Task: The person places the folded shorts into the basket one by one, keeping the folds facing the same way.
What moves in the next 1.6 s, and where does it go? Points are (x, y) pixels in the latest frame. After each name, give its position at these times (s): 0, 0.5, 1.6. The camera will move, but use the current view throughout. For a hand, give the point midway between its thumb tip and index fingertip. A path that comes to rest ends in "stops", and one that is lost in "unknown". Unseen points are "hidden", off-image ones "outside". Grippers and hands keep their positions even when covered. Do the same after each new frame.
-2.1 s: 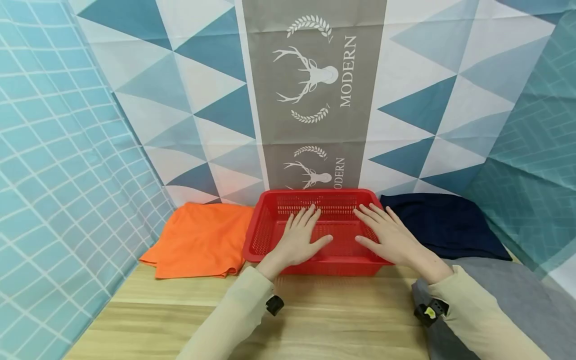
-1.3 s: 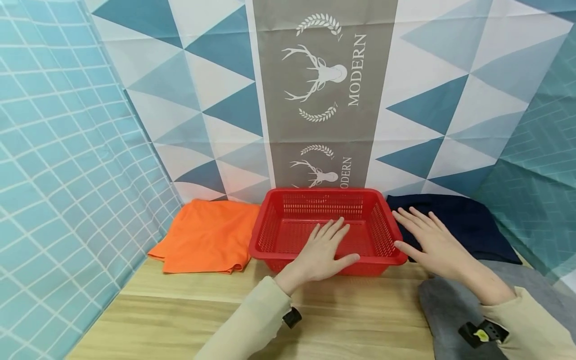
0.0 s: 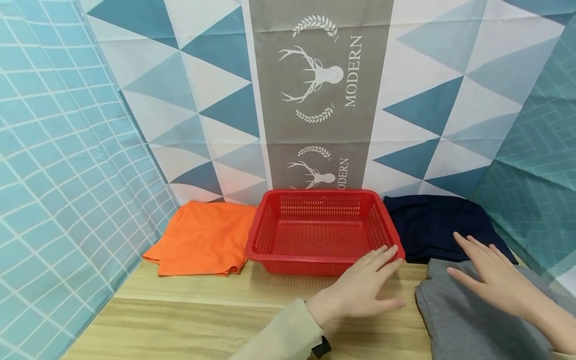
left hand: (402, 283) (418, 299) (434, 311)
right hand: (451, 252) (470, 259) (505, 277)

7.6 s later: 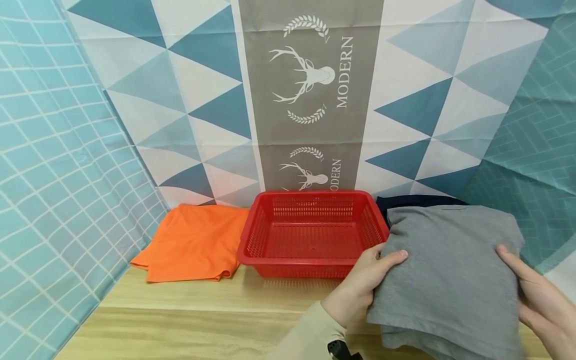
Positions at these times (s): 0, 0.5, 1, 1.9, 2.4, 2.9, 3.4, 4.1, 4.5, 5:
folded gray shorts: (450, 278) (425, 259) (398, 245) (364, 231) (347, 224) (334, 215) (323, 205) (322, 204) (322, 214) (320, 219)
left hand: (405, 251) (382, 235) (359, 223) (327, 213) (309, 208) (296, 200) (289, 194) (290, 199) (290, 209) (282, 213)

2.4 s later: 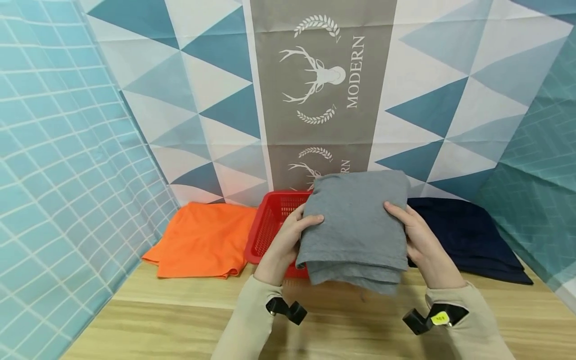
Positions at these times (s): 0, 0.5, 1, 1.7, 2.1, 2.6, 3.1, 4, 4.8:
folded gray shorts: (356, 226) (343, 217) (331, 206) (331, 205) (330, 215) (328, 220) (326, 223) (324, 232) (329, 234)
left hand: (317, 208) (304, 201) (297, 194) (298, 199) (297, 209) (289, 213) (289, 221) (287, 225) (295, 228)
right hand: (382, 201) (365, 198) (351, 185) (350, 191) (350, 203) (346, 212) (345, 222) (345, 232) (353, 232)

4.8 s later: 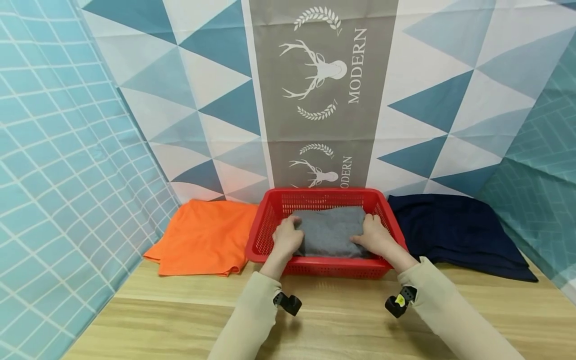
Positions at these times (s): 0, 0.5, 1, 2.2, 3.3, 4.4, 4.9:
left hand: (295, 227) (298, 244) (300, 248) (295, 231) (267, 218) (243, 212) (232, 211)
right hand: (354, 230) (344, 247) (342, 252) (337, 238) (331, 239) (301, 261) (284, 274)

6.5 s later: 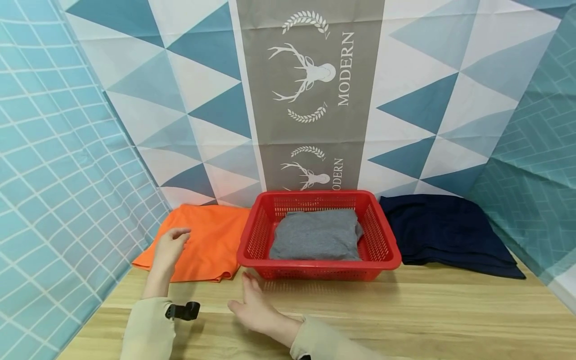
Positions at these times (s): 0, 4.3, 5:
folded orange shorts: (195, 243) (196, 262) (196, 263)
left hand: (180, 231) (161, 269) (168, 262)
right hand: (230, 289) (216, 267) (218, 265)

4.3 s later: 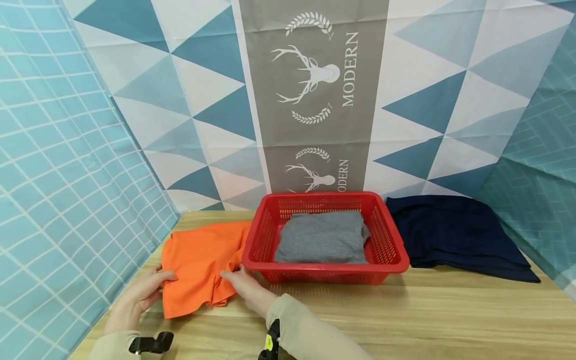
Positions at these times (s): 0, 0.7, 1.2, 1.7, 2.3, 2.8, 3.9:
folded orange shorts: (202, 265) (202, 265) (199, 266) (194, 262) (191, 252) (195, 245) (240, 232)
left hand: (167, 272) (174, 264) (176, 254) (171, 244) (158, 233) (156, 227) (198, 214)
right hand: (221, 270) (223, 267) (214, 272) (205, 270) (206, 250) (216, 231) (264, 201)

